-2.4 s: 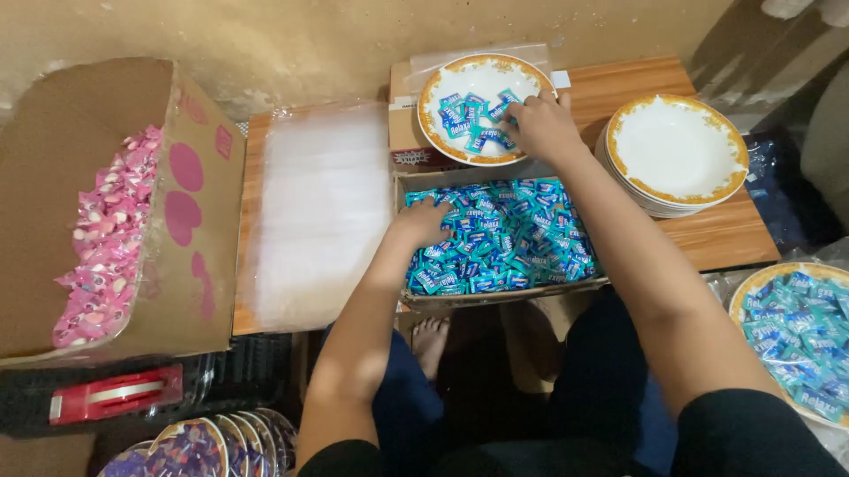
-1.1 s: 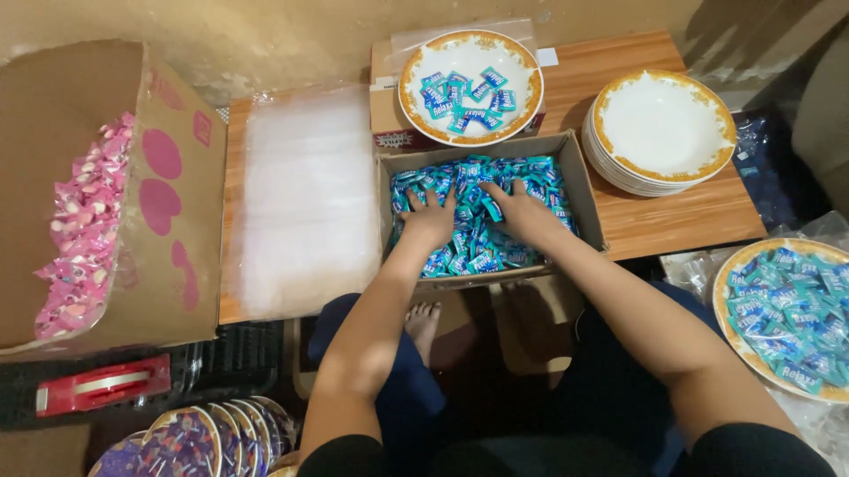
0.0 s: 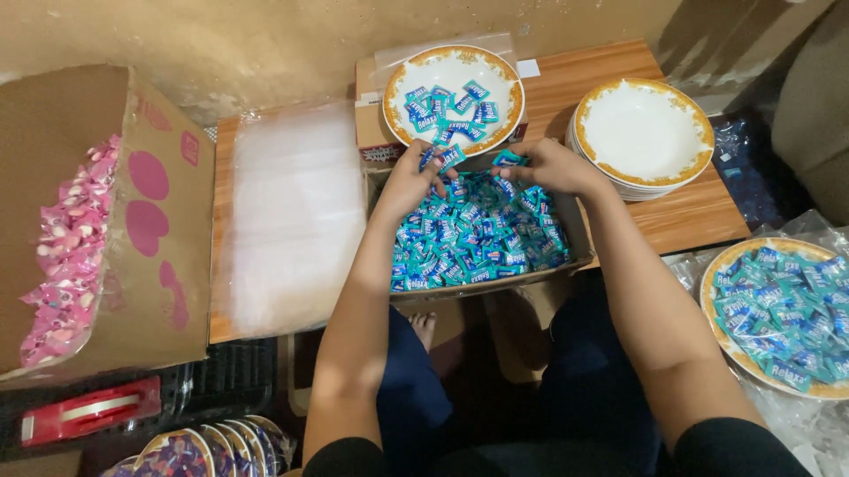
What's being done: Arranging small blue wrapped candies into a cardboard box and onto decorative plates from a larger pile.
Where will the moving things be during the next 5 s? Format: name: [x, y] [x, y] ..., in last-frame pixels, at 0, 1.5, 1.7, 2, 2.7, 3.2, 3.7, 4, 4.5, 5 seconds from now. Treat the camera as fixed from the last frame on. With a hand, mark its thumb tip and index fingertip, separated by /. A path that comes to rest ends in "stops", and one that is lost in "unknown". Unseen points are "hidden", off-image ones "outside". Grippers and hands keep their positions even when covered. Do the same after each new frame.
bunch of blue wrapped candies: [444, 158] [423, 139] [433, 142] [428, 143] hidden hidden hidden hidden hidden hidden
bunch of blue wrapped candies: [508, 163] [485, 128] hidden hidden hidden hidden hidden hidden hidden hidden
left hand: [440, 159]/[442, 155] [427, 147]/[421, 135] [440, 150]/[435, 139] [430, 149]/[435, 139] [458, 153]/[455, 139] [449, 121]/[443, 114] [455, 121]/[441, 113] [455, 116]/[443, 109] [453, 109]/[437, 103] [450, 117]/[441, 114]
right hand: [502, 176]/[506, 175] [492, 144]/[484, 123] [469, 149]/[468, 122] [470, 151]/[470, 139] [472, 148]/[467, 141] [493, 115]/[491, 85] [472, 124]/[468, 114] [478, 114]/[471, 101] [477, 106]/[473, 89] [470, 115]/[463, 101]

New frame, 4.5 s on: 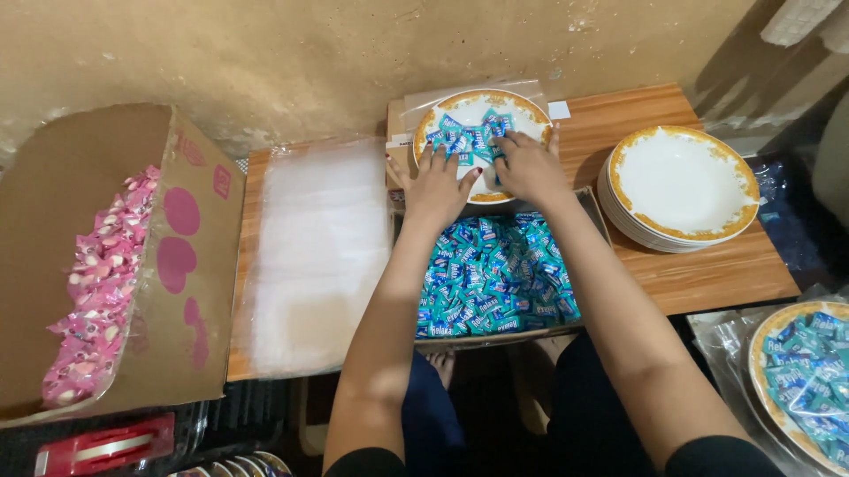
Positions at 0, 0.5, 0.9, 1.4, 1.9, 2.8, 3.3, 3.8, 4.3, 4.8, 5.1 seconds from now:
blue wrapped candy: hidden hidden hidden hidden hidden hidden [444, 259] [443, 202] [453, 194] [451, 187] [451, 187]
bunch of blue wrapped candies: hidden hidden hidden hidden hidden [510, 268] [507, 250] [499, 241] [504, 227] [501, 207] [516, 187]
left hand: [476, 167]/[458, 158] [472, 173]/[462, 168] [459, 170]/[457, 164] [453, 191]/[452, 174] [462, 326]/[456, 292] [459, 285]/[456, 262] [455, 268]/[447, 256] [439, 211]/[434, 211] [437, 195]/[437, 191] [485, 224]/[483, 207] [469, 226]/[465, 205]
right hand: [500, 161]/[496, 143] [492, 170]/[485, 154] [494, 161]/[503, 129] [504, 160]/[500, 142] [521, 308]/[514, 265] [513, 290]/[512, 271] [518, 257]/[517, 254] [505, 247]/[508, 240] [514, 230]/[510, 220] [513, 207]/[511, 198] [516, 199]/[522, 190]

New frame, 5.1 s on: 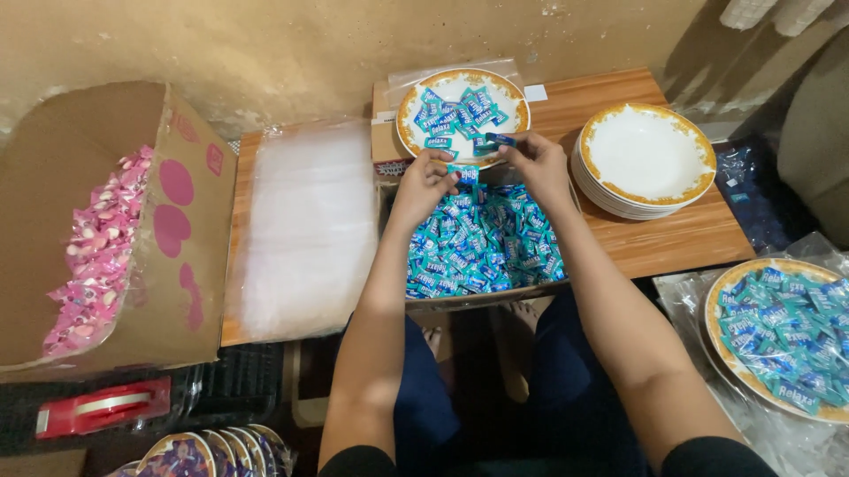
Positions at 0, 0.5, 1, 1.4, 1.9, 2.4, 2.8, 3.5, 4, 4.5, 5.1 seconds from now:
bunch of blue wrapped candies: hidden hidden hidden hidden hidden hidden hidden [442, 221] [435, 210] [435, 188] [430, 145]
bunch of blue wrapped candies: hidden hidden hidden hidden hidden hidden hidden [495, 206] [494, 193] [495, 187] [490, 197]
left hand: [456, 177]/[453, 159] [453, 168]/[443, 159] [428, 179]/[420, 170] [439, 152]/[441, 144] [446, 127]/[435, 122] [441, 251]/[426, 226] [446, 269]/[443, 252] [445, 230]/[456, 205] [448, 218]/[446, 204] [439, 195]/[433, 182] [434, 146]/[436, 140]
right hand: [499, 151]/[504, 143] [515, 145]/[519, 140] [512, 166]/[511, 159] [500, 233]/[491, 206] [494, 232]/[487, 210] [511, 245]/[513, 219] [468, 274]/[462, 245] [489, 217]/[483, 203] [495, 203]/[485, 176] [498, 198]/[491, 172] [494, 203]/[484, 188]

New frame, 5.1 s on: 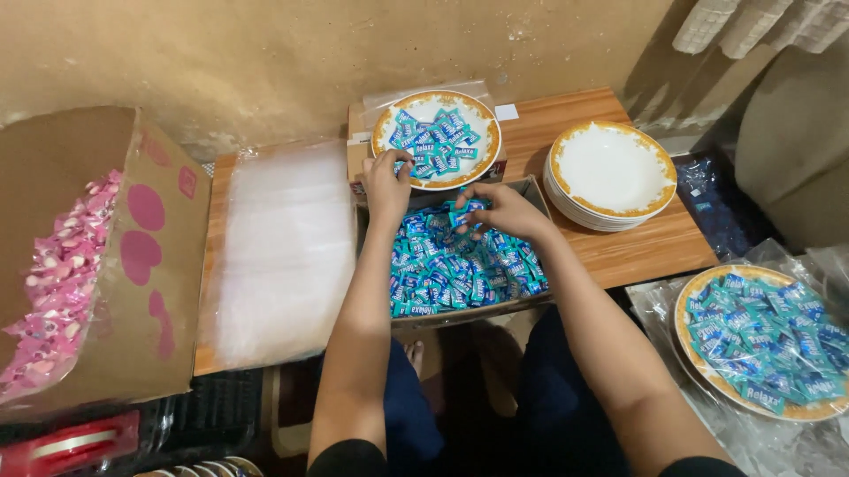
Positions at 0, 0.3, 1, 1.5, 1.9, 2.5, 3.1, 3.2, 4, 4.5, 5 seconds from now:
bunch of blue wrapped candies: [466, 215] [467, 208] [463, 208] [473, 152] [461, 150] [461, 150] hidden hidden hidden hidden hidden
bunch of blue wrapped candies: hidden hidden hidden hidden hidden hidden [422, 221] [416, 219] [398, 175] [401, 166] [401, 175]
blue wrapped candy: hidden hidden hidden hidden hidden hidden [463, 201] [464, 196] [483, 169] [490, 155] [476, 164]
left hand: [409, 167]/[410, 161] [402, 166]/[410, 164] [439, 194]/[453, 189] [419, 235]/[417, 228] [410, 246]/[399, 223] [433, 276]/[439, 257] [425, 233]/[424, 202] [423, 228]/[424, 210] [406, 175]/[408, 166] [404, 179]/[408, 152] [405, 188]/[396, 171]
right hand: [469, 220]/[459, 207] [469, 214]/[463, 201] [467, 216]/[462, 190] [481, 166]/[470, 149] [493, 184]/[488, 175] [459, 269]/[451, 250] [465, 217]/[475, 215] [465, 215]/[466, 210] [490, 174]/[494, 163] [490, 170]/[500, 153] [488, 169]/[489, 162]

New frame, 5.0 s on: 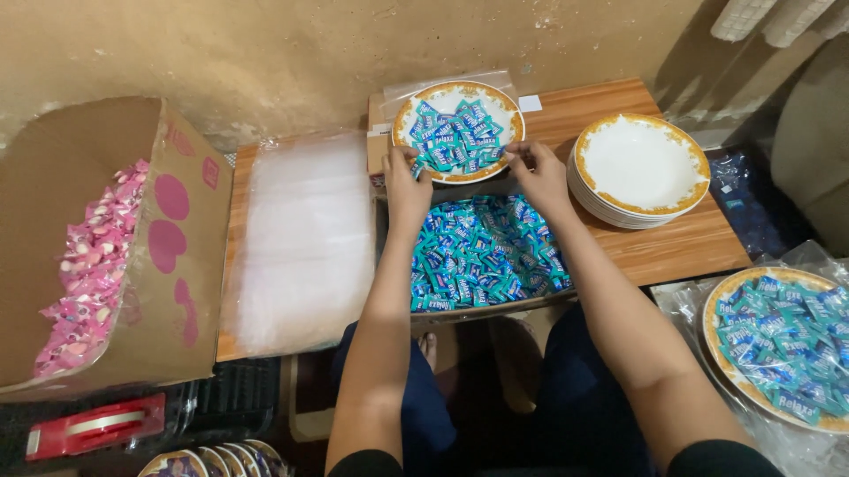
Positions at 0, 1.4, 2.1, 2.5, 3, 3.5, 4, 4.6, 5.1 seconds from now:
bunch of blue wrapped candies: hidden hidden hidden [449, 225] [455, 211] [452, 189] [426, 168] [419, 169] [453, 170]
bunch of blue wrapped candies: hidden hidden hidden [489, 228] [489, 214] [491, 192] [485, 144] [487, 142] hidden
left hand: [423, 174]/[414, 157] [435, 176]/[429, 167] [449, 264]/[459, 249] [445, 234]/[453, 219] [447, 214]/[452, 203] [443, 192]/[453, 165] [423, 167]/[427, 150] [416, 170]/[415, 150] [454, 182]/[443, 158]
right hand: [509, 157]/[509, 149] [490, 161]/[485, 151] [490, 270]/[473, 232] [494, 241]/[494, 215] [501, 223]/[499, 222] [501, 197]/[493, 191] [499, 160]/[486, 143] [501, 153]/[505, 129] [459, 185]/[463, 157]

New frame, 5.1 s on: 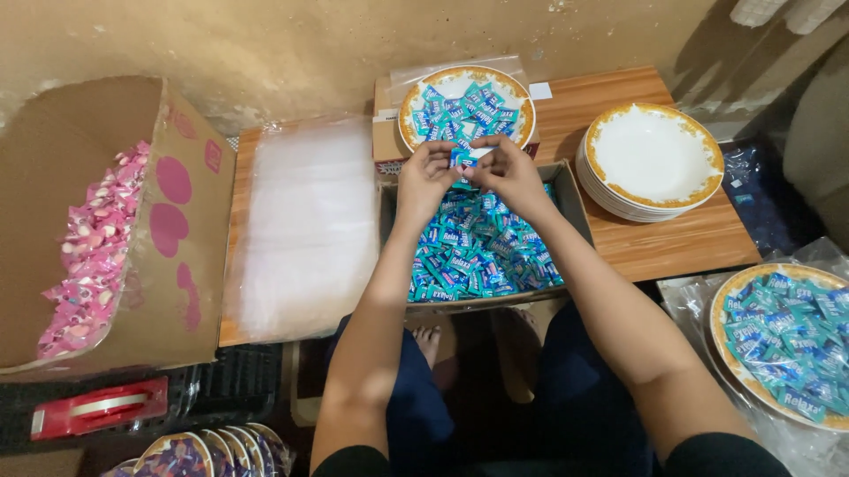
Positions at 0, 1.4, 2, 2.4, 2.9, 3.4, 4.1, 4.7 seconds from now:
bunch of blue wrapped candies: hidden [457, 244] [443, 200] [445, 182] [444, 179] [427, 147] [437, 146] hidden
bunch of blue wrapped candies: hidden [483, 238] [490, 189] [481, 183] [490, 172] [492, 159] [500, 142] [507, 131]
left hand: [463, 171]/[453, 146] [444, 268]/[459, 237] [440, 207]/[453, 196] [443, 190]/[449, 163] [442, 184]/[443, 168] [426, 141]/[409, 119] [429, 151]/[439, 145] [442, 163]/[447, 161]
right hand: [468, 174]/[474, 145] [482, 261]/[488, 224] [484, 197]/[478, 193] [484, 187]/[478, 173] [493, 183]/[494, 170] [493, 166]/[496, 150] [493, 143]/[500, 148] [509, 146]/[503, 111]

